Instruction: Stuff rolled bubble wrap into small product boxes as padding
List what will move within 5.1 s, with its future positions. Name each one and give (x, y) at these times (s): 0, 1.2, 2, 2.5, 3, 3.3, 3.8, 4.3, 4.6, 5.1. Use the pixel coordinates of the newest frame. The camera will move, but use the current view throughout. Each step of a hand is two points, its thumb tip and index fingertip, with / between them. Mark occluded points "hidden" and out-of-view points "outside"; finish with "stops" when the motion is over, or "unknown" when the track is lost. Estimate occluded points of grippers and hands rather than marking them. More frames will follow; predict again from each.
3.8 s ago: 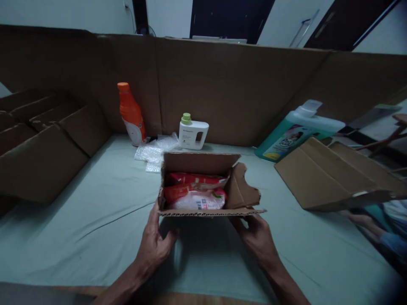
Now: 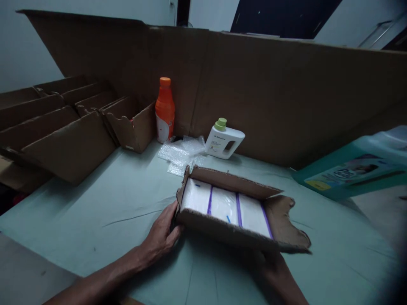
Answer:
cardboard box of white and purple packs: (234, 212) (222, 193) (217, 190) (217, 190) (214, 187) (211, 173) stops
long bubble wrap sheet: (178, 155) (143, 177) (138, 240) (176, 259) (191, 259) (191, 259) (182, 257) (188, 258) (188, 278) (187, 252)
left hand: (179, 223)/(182, 201) (126, 200)/(125, 203) (117, 254)/(129, 229) (146, 243)/(159, 234) (179, 199)/(180, 180) (173, 194)/(174, 175) (161, 271)/(169, 238) (152, 278)/(166, 264) (150, 252)/(155, 249) (173, 257)/(183, 238)

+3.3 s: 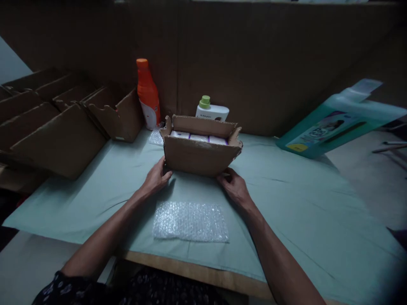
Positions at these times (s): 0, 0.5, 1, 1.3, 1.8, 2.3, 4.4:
long bubble wrap sheet: (191, 222) (184, 222) (188, 222) (188, 232) (187, 217) (187, 217) (207, 135)
left hand: (169, 173)/(168, 158) (168, 236)/(171, 210) (160, 241)/(170, 229) (154, 219)/(158, 217) (175, 222)/(182, 207) (158, 208)/(158, 201) (179, 125)/(177, 121)
right hand: (221, 177)/(221, 170) (201, 226)/(197, 208) (220, 240)/(207, 231) (223, 221)/(215, 215) (198, 219)/(189, 208) (216, 212)/(217, 207) (251, 139)/(246, 125)

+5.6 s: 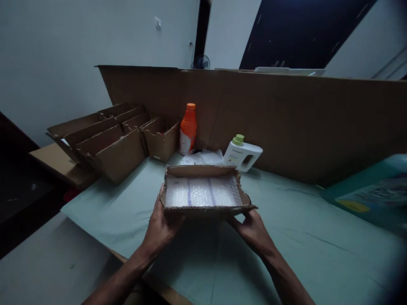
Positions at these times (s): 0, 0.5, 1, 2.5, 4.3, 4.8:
cardboard box of white and purple packs: (203, 195) (194, 182) (136, 165) (134, 165) (133, 157) (133, 157)
long bubble wrap sheet: (202, 191) (193, 180) (132, 161) hidden (131, 159) (166, 148)
left hand: (184, 212)/(168, 185) (175, 202)/(157, 179) unknown
right hand: (226, 209)/(230, 187) (211, 195)/(215, 180) (156, 171)/(159, 157) (158, 274)/(159, 248) (139, 151)/(138, 151) (186, 118)/(189, 119)

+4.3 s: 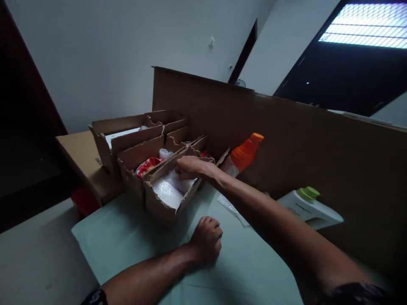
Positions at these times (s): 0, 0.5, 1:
long bubble wrap sheet: (173, 188) (246, 202) (246, 202)
right hand: (181, 178)/(180, 176) (252, 154)/(254, 155) (198, 163)/(199, 160)

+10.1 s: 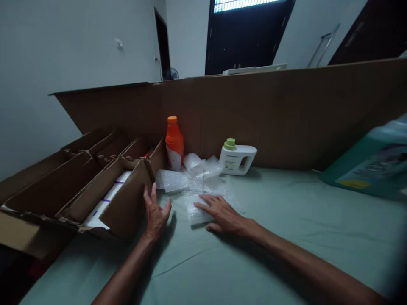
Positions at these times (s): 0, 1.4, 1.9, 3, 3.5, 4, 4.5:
cardboard box of white and purple packs: (113, 200) (113, 200) (149, 227) (217, 236) (203, 237) (219, 229) (222, 197)
long bubble wrap sheet: (213, 209) (220, 205) (221, 201) hidden (309, 254) (385, 299) (385, 299)
left hand: (167, 199)/(156, 183) (161, 184)/(154, 164) (140, 247)/(141, 251) (195, 271)/(185, 255) (187, 272)/(176, 259) (198, 263)/(188, 247) unknown
right hand: (208, 226)/(196, 206) (205, 176)/(200, 169) (216, 176)/(212, 168) (259, 229)/(247, 219) (348, 262)/(333, 260) (269, 273)/(257, 234) (267, 244)/(259, 223)

